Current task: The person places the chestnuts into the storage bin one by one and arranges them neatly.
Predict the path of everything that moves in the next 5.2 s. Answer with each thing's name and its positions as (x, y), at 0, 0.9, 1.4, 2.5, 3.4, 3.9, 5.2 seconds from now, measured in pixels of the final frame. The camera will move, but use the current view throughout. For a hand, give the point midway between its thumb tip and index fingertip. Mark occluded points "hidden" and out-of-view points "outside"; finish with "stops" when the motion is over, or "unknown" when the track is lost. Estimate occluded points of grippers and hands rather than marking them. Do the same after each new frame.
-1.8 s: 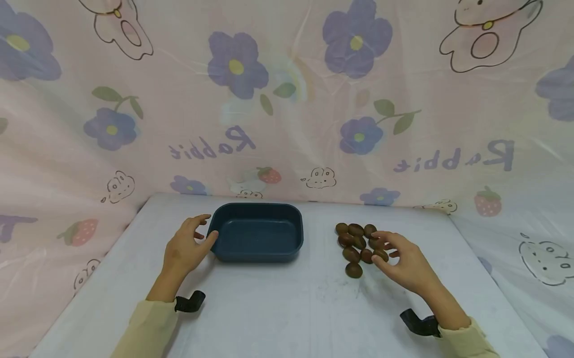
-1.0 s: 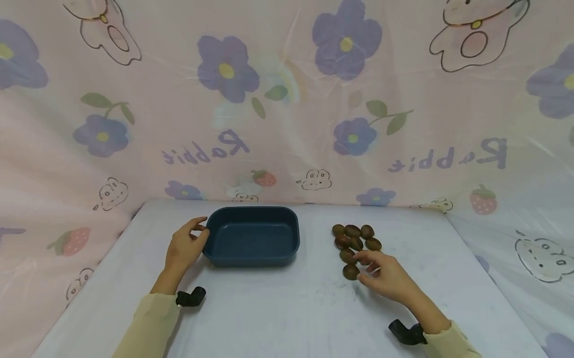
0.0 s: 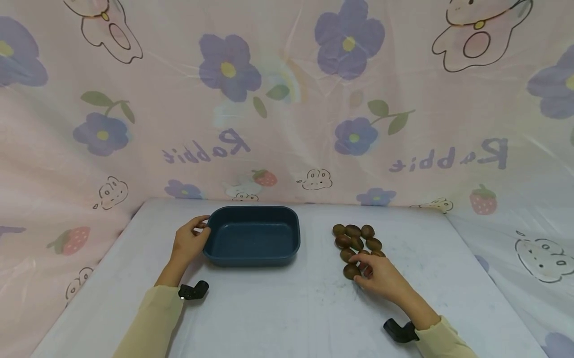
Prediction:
brown chestnut: (351, 271) (351, 272) (348, 273) (338, 260) (304, 237) (279, 230) (237, 221)
right hand: (356, 272) (355, 274) (354, 275) (340, 262) (305, 239) (278, 231) (236, 222)

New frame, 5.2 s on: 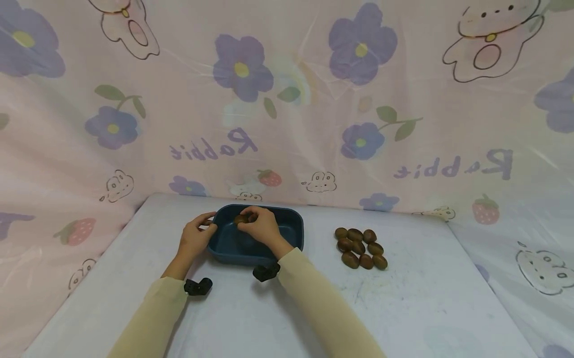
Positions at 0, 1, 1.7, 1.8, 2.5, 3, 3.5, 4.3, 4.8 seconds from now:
right hand: (240, 221) (243, 224) (244, 228) (244, 228) (242, 225) (242, 219) (252, 218) (274, 217) (293, 227)

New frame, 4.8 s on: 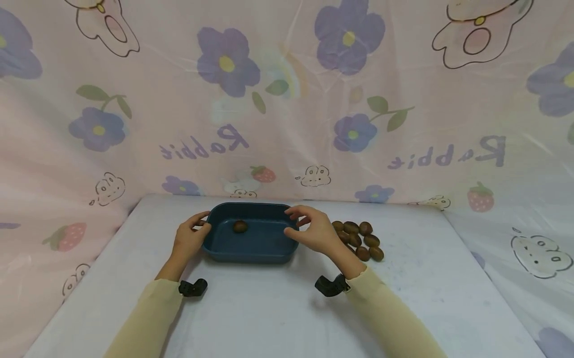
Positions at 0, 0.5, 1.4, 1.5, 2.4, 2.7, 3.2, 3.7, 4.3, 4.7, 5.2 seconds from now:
right hand: (287, 223) (312, 229) (343, 242) (344, 244) (347, 253) stops

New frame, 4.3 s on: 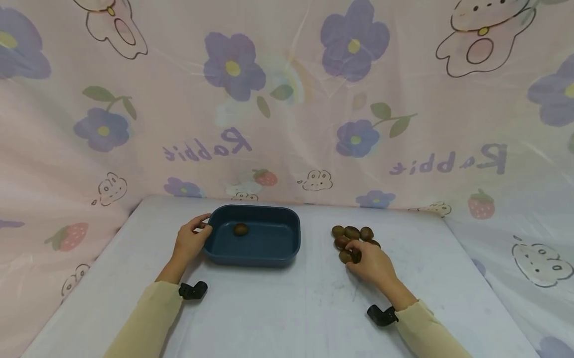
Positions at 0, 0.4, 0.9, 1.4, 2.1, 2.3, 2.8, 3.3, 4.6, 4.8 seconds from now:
brown chestnut: (346, 257) (346, 256) (347, 257) (345, 253) (326, 237) (320, 233) (305, 228) (282, 226) (257, 221) (256, 221)
right hand: (351, 259) (350, 259) (351, 259) (349, 254) (330, 239) (323, 234) (306, 229) (284, 228) (257, 221) (256, 222)

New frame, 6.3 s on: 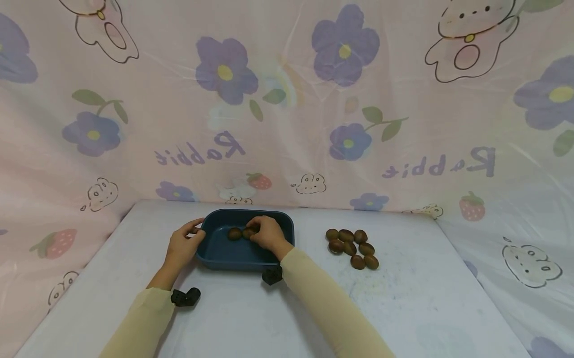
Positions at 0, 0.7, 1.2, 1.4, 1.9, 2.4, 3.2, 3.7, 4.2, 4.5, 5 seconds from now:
right hand: (250, 234) (249, 233) (244, 230) (244, 227) (247, 228) (254, 230) (269, 231) (284, 231) (301, 232) (314, 233) (332, 242)

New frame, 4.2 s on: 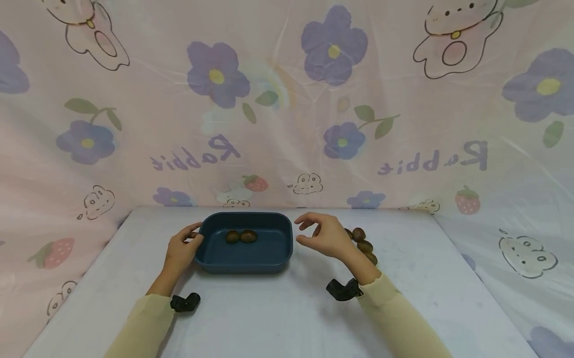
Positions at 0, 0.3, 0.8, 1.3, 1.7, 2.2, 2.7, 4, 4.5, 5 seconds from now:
brown chestnut: (356, 260) (356, 260) (356, 260) (356, 260) (356, 260) (356, 260) (355, 259) (349, 256) (340, 247) (327, 240)
right hand: (298, 232) (311, 233) (329, 241) (349, 248) (355, 255) (358, 261) (361, 262) (351, 259) (340, 252) (328, 244)

